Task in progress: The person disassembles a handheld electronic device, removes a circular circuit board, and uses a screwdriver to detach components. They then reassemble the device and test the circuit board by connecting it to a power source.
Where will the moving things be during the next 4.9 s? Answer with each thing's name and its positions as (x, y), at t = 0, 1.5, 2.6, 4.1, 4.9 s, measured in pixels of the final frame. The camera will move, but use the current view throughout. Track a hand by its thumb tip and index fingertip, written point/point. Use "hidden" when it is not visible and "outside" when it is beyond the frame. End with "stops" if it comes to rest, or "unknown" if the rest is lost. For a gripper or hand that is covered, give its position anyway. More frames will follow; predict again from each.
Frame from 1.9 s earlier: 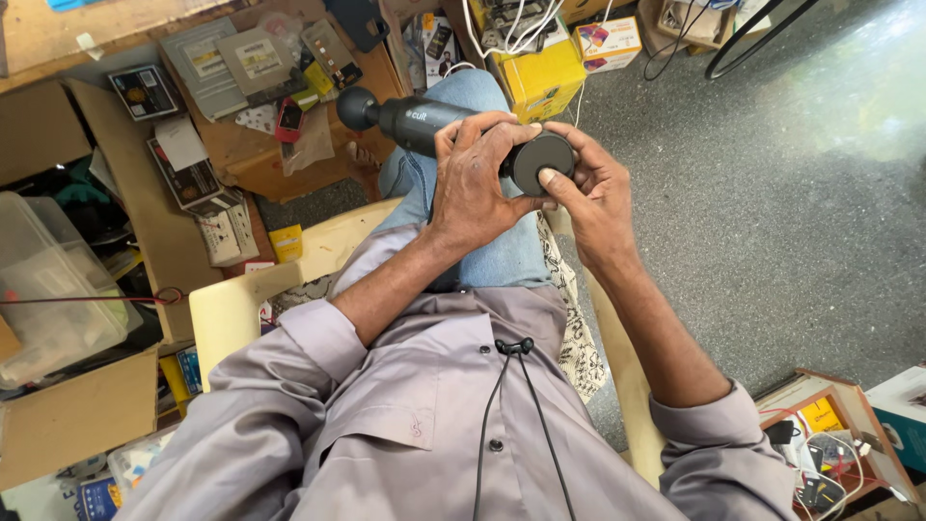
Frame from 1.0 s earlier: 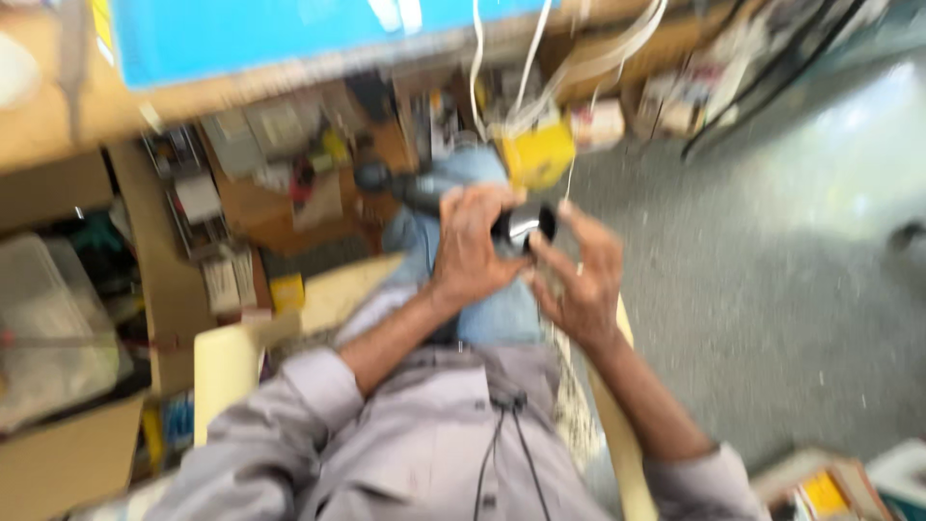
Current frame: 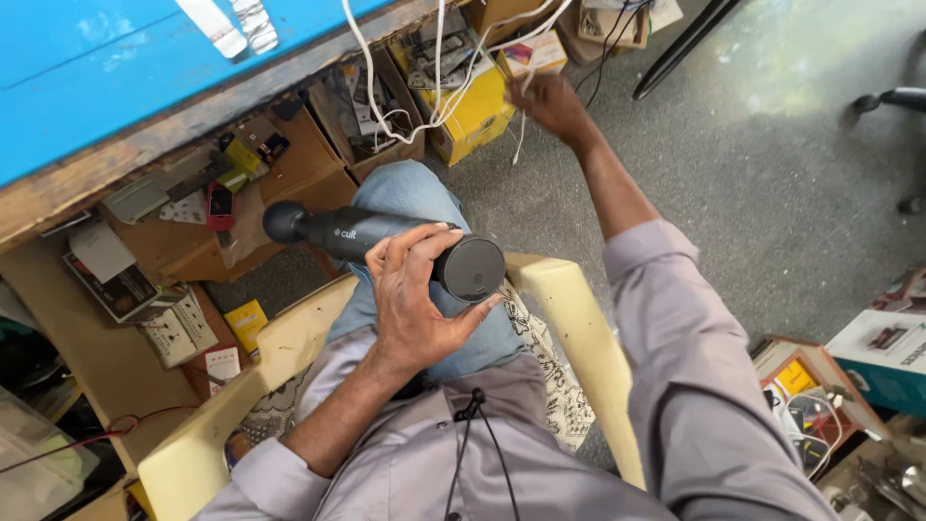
black massage gun: (359, 239) (280, 163) (275, 170) (286, 180) (291, 178)
round black end cap with green circuit board: (472, 269) (411, 167) (417, 187) stops
white charging cable: (522, 116) (543, 193) (482, 295) (510, 275) (528, 295)
curved black housing cover: (369, 232) (285, 150) (284, 157) (294, 169) (299, 166)
left hand: (500, 301)/(455, 234) (443, 213)/(393, 128) (437, 217)/(400, 153) (420, 225)/(406, 153) (429, 228)/(411, 152)
right hand: (469, 78)/(478, 78) (456, 275)/(447, 266) (438, 228)/(435, 211) (413, 233)/(447, 158) (416, 233)/(447, 161)

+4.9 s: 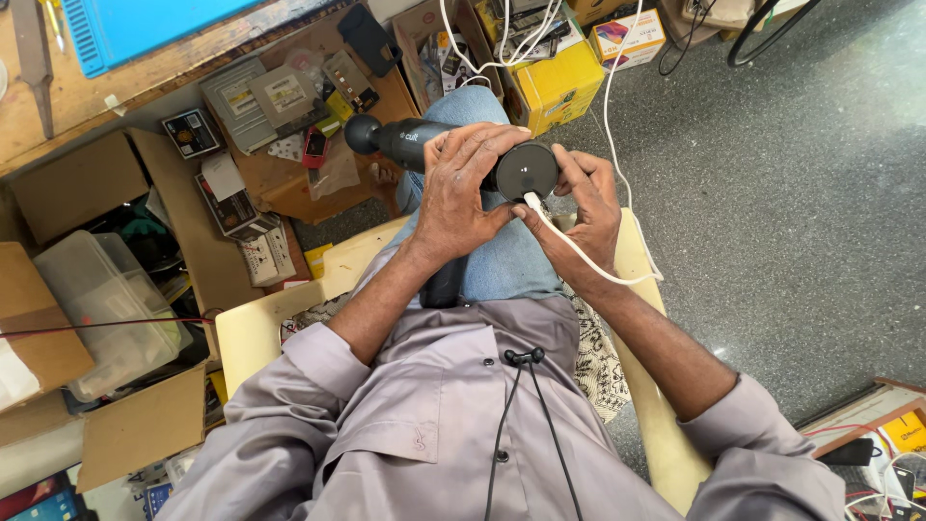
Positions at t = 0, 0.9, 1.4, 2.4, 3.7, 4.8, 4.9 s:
round black end cap with green circuit board: (527, 171) (527, 180) (527, 183) (554, 173) (547, 182) stops
white charging cable: (622, 278) (622, 287) (621, 286) (542, 81) (520, 99) (530, 94) (530, 94)
left hand: (524, 210)/(523, 135) (536, 223)/(521, 143) (531, 226)/(522, 149) (540, 207)/(537, 141) (533, 212)/(536, 154) stops
right hand: (512, 213)/(554, 148) (526, 192)/(531, 149) (527, 194)/(531, 154) (593, 184)/(551, 159) (568, 200)/(571, 161) (545, 188)/(553, 158) (545, 187)/(552, 159)

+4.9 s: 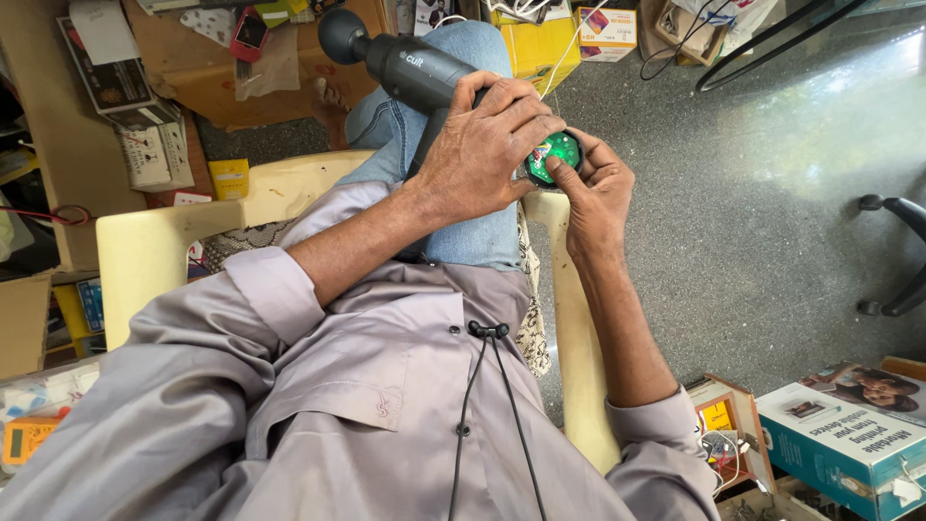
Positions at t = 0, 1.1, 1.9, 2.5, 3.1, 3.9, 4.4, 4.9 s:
white charging cable: (561, 58) (565, 53) (550, 45) (562, 80) (556, 84) (557, 75) (566, 84) (560, 78)
left hand: (539, 181)/(560, 124) (528, 182)/(551, 124) (537, 177)/(536, 159) (537, 160)/(537, 143) (510, 182)/(523, 138) (529, 211)/(527, 146) (535, 211)/(527, 142) (512, 194)/(522, 135)
right hand: (548, 160)/(560, 134) (554, 161)/(572, 135) (556, 157)/(573, 146) (536, 175)/(558, 126) (531, 178)/(548, 134) (565, 165)/(547, 134) (568, 173)/(551, 135) (535, 200)/(563, 133)

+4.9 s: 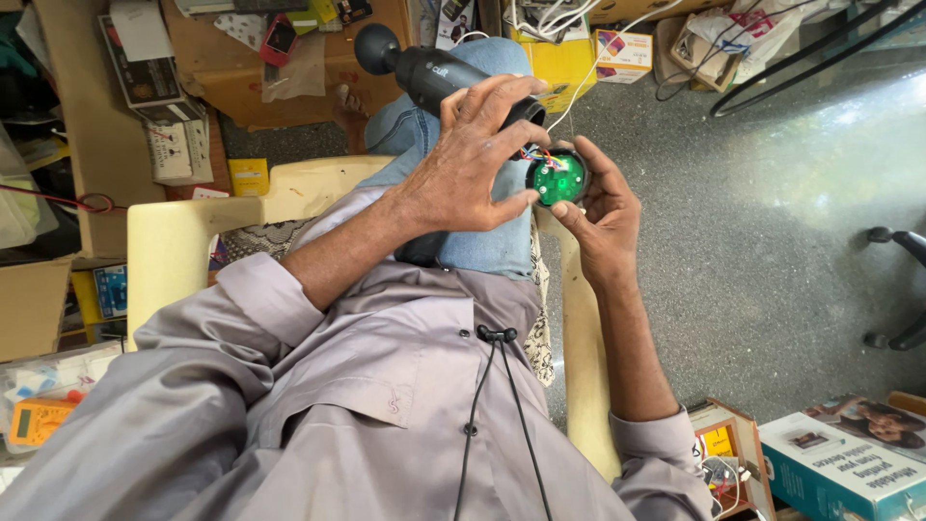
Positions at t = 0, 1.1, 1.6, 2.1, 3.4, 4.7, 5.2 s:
black massage gun: (437, 85) (437, 86) (437, 86) (457, 101) (457, 101) (467, 99) (462, 92)
round black end cap with green circuit board: (558, 178) (558, 195) (555, 195) (546, 190) (540, 195) (549, 161) (564, 161)
white charging cable: (579, 90) (569, 118) (565, 116) (562, 99) (557, 107) (542, 254) (576, 249)
curved black housing cover: (454, 74) (454, 76) (454, 77) (471, 89) (471, 89) (480, 91) (475, 86)
left hand: (526, 199)/(540, 142) (525, 190)/(534, 174) (533, 193)/(532, 190) (529, 230)/(525, 172) (523, 223)/(528, 179) (522, 184)/(532, 118) (548, 196)/(581, 125)
right hand: (548, 206)/(579, 143) (604, 160)/(548, 163) (597, 162)/(550, 164) (571, 194)/(566, 161) (523, 221)/(555, 167) (557, 170)/(574, 127) (565, 177)/(583, 127)

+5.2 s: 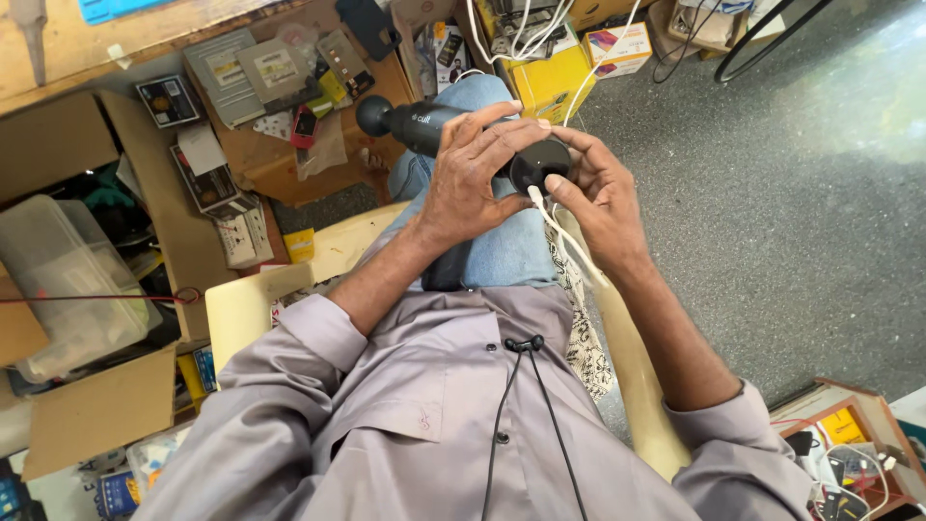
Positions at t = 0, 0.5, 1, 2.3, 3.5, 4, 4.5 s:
black massage gun: (428, 130) (436, 133) (439, 134) (441, 135) (467, 155) (452, 152) (430, 149)
round black end cap with green circuit board: (541, 165) (538, 169) (538, 170) (536, 170) (555, 158) (522, 159) (510, 242)
white charging cable: (576, 246) (570, 249) (569, 250) (566, 252) (603, 242) (572, 236) (572, 120)
curved black housing cover: (437, 122) (446, 126) (450, 127) (452, 128) (484, 138) (468, 141) (447, 144)
left hand: (537, 201)/(543, 129) (545, 201)/(538, 140) (543, 203)/(534, 144) (540, 207)/(536, 149) (490, 195)/(487, 123) unknown
right hand: (546, 179)/(552, 129) (539, 184)/(547, 141) (541, 186)/(548, 142) (536, 185)/(543, 147) (569, 170)/(561, 133) (538, 165)/(531, 126) (482, 233)/(494, 213)

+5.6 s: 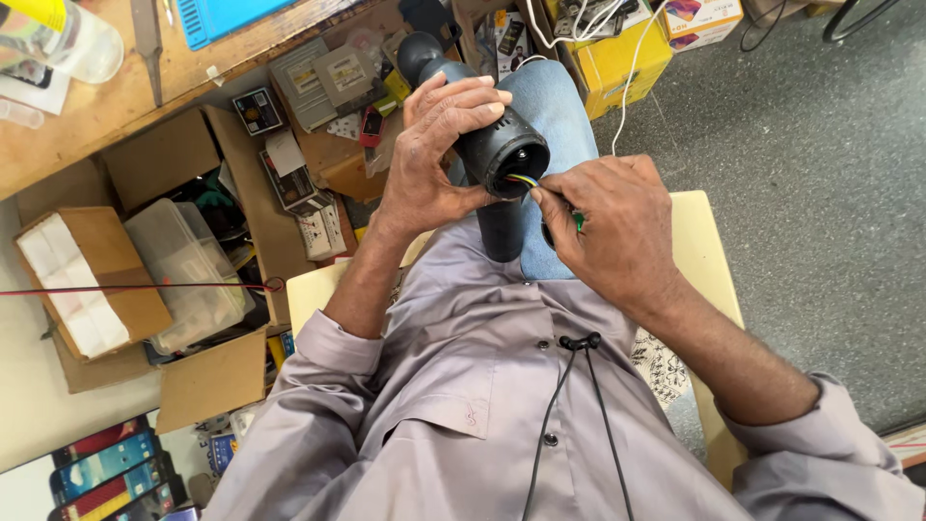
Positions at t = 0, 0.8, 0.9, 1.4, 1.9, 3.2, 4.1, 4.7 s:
black massage gun: (489, 142) (510, 141) (518, 130) (531, 156) (526, 152) (402, 94) (625, 50) (628, 34)
round black end cap with green circuit board: (570, 226) (573, 182) (588, 175) (616, 229) (618, 233) (477, 232) (558, 201) (563, 196)
white charging cable: (629, 87) (635, 50) stops
curved black housing cover: (499, 130) (534, 129) (538, 122) (550, 145) (642, 58) outside hidden hidden
left hand: (522, 192)/(501, 116) (535, 173)/(516, 104) (528, 181)/(485, 111) (563, 210)/(559, 150) (547, 233)/(550, 177) (368, 126)/(434, 75) (519, 230)/(502, 165) (547, 229)/(539, 174)
right hand: (535, 198)/(547, 191) (519, 183)/(560, 98) (539, 171)/(570, 99) (578, 196)/(598, 119) (720, 93)/(648, 97) (486, 105)/(460, 65) (533, 157)/(556, 132) (527, 142)/(564, 128)

